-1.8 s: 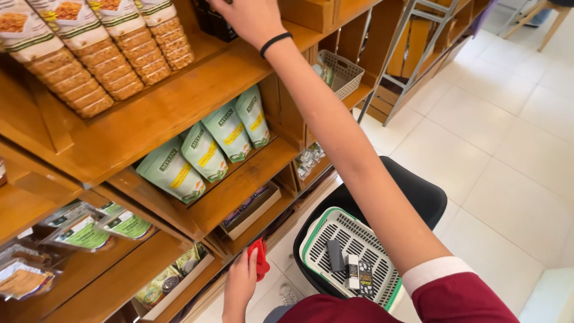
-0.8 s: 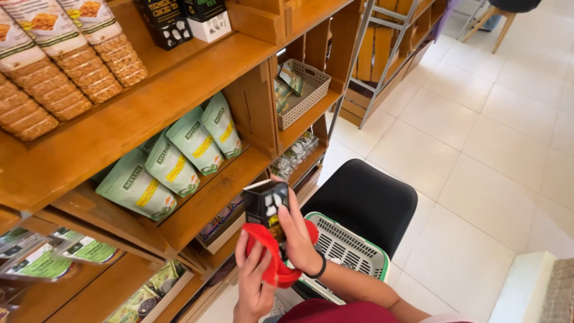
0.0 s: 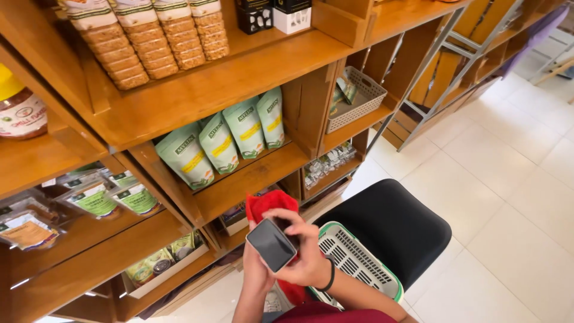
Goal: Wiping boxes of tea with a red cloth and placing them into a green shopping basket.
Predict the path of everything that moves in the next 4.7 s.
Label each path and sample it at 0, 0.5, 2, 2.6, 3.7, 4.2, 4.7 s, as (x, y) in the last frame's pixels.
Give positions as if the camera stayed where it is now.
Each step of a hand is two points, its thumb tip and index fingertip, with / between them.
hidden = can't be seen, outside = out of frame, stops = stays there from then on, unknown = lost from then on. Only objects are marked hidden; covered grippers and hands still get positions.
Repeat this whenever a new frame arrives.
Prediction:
red cloth: (272, 208) (288, 238) (388, 238) (378, 236) (361, 218) (359, 224) (354, 210)
black tea box: (274, 244) (326, 267) (450, 234) (429, 233) (377, 242) (378, 235) (376, 235)
left hand: (251, 230)/(269, 217) (269, 229)/(289, 225) (405, 272)/(408, 253) (378, 241)/(392, 239) (362, 234)/(368, 213) (355, 222)/(364, 209) (344, 210)/(360, 211)
right hand: (266, 259)/(292, 225) (311, 271)/(345, 246) (476, 246)/(465, 215) (444, 254)/(456, 229) (375, 248)/(380, 226) (379, 247)/(385, 224) (358, 257)/(386, 223)

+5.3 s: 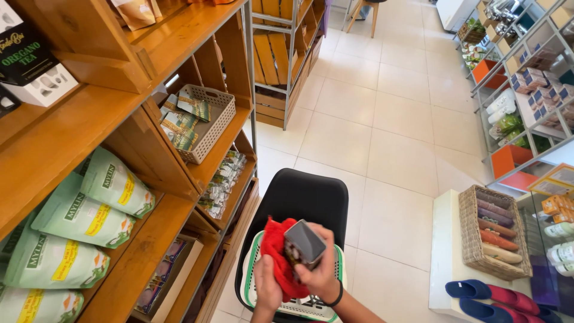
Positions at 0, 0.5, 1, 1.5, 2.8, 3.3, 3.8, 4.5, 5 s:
red cloth: (279, 256) (288, 289) (268, 298) (261, 297) hidden hidden outside outside (166, 310)
black tea box: (303, 245) (288, 260) (258, 293) (361, 285) (322, 297) stops
left hand: (263, 256)/(284, 244) (271, 255)/(291, 249) (244, 265)/(263, 254) (238, 283)/(254, 276) unknown
right hand: (293, 267)/(305, 230) (298, 270)/(321, 230) (281, 282)/(296, 251) (326, 264)/(335, 231) (316, 294)/(318, 274) (319, 298)/(324, 276) (299, 283)/(304, 263) (90, 141)/(83, 115) outside/(16, 39)

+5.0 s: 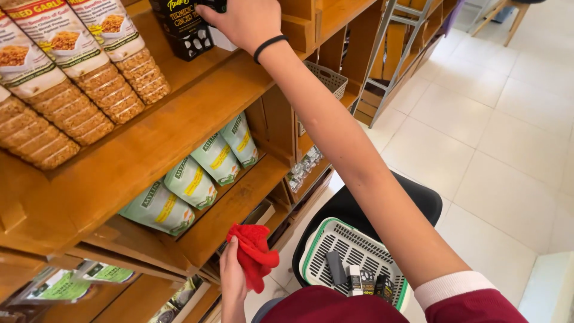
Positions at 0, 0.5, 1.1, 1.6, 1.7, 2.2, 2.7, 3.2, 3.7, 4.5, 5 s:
red cloth: (254, 252) (252, 250) (321, 241) (382, 293) (377, 302) (415, 292) (372, 283) (351, 272) (412, 260) (406, 251) (399, 238)
white and black tea box: (221, 20) (268, 95) (336, 203) (400, 252) (385, 266) (465, 279) (438, 276) (378, 243) (403, 216) hidden hidden
left hand: (231, 239)/(244, 232) (230, 232)/(245, 228) (330, 267)/(332, 238) (385, 301)/(368, 258) (381, 305)/(344, 255) (418, 297)/(410, 259) (361, 250)/(373, 248) (375, 261)/(361, 232) (399, 248)/(411, 222) (418, 243)/(422, 220) (388, 231)/(370, 195)

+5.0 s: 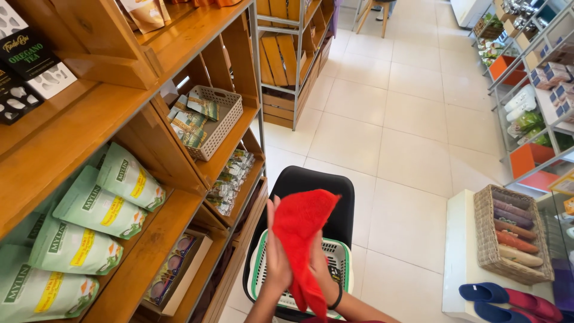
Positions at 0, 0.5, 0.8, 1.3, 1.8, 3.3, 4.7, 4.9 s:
red cloth: (302, 233) (286, 264) (271, 265) (286, 288) (298, 284) outside hidden outside
white and black tea box: hidden (308, 251) (302, 283) (316, 299) (338, 279) outside (320, 291) (316, 285)
left hand: (289, 232)/(268, 202) (280, 241)/(294, 226) (270, 253)/(286, 240) (295, 273)/(301, 261) (319, 275)/(294, 257) (241, 291)/(258, 282) unknown
right hand: (304, 240)/(300, 220) (307, 259)/(317, 226) (284, 306)/(311, 263) (319, 308)/(302, 270) (311, 281)/(309, 240) (274, 311)/(272, 273) (319, 285)/(326, 283) (301, 272)/(310, 262)

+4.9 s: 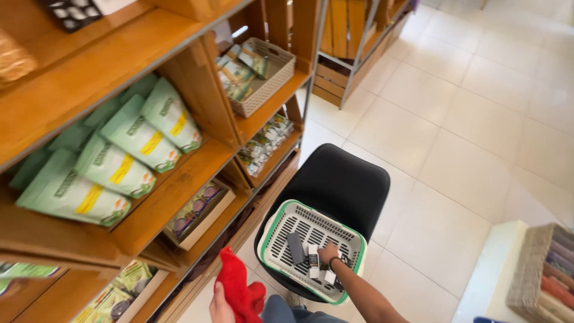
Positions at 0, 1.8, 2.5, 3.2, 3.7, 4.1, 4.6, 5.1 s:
red cloth: (239, 287) (198, 247) (295, 240) (295, 212) (303, 208) (306, 253) (291, 186) (310, 243)
black tea box: hidden outside (338, 209) (328, 208) (339, 193) (330, 197) (311, 216) (344, 216)
left hand: (217, 283)/(228, 273) (184, 232)/(199, 230) (307, 261)/(315, 248) (303, 223)/(315, 215) (302, 211)/(317, 206) (287, 198)/(313, 198) (289, 198)/(309, 193) (296, 192)/(322, 186)
right hand: (318, 248)/(328, 243) outside (354, 197)/(351, 180) (341, 196)/(350, 177) (359, 188)/(368, 175) (345, 198)/(357, 191) (321, 205)/(332, 192) (355, 215)/(370, 202)

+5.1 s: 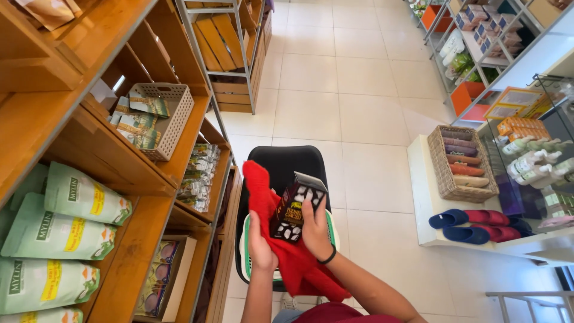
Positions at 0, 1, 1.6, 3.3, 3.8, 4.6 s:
red cloth: (285, 247) (300, 217) (306, 259) outside outside (117, 319)
black tea box: (298, 209) (323, 193) (321, 214) (275, 269) stops
left hand: (250, 211)/(270, 194) (296, 218)/(303, 207) (288, 236)/(301, 233) outside/(199, 313) outside outside/(112, 314)
right hand: (307, 201)/(313, 184) (331, 179)/(327, 166) (330, 203)/(326, 200) (155, 199)/(152, 184) unknown

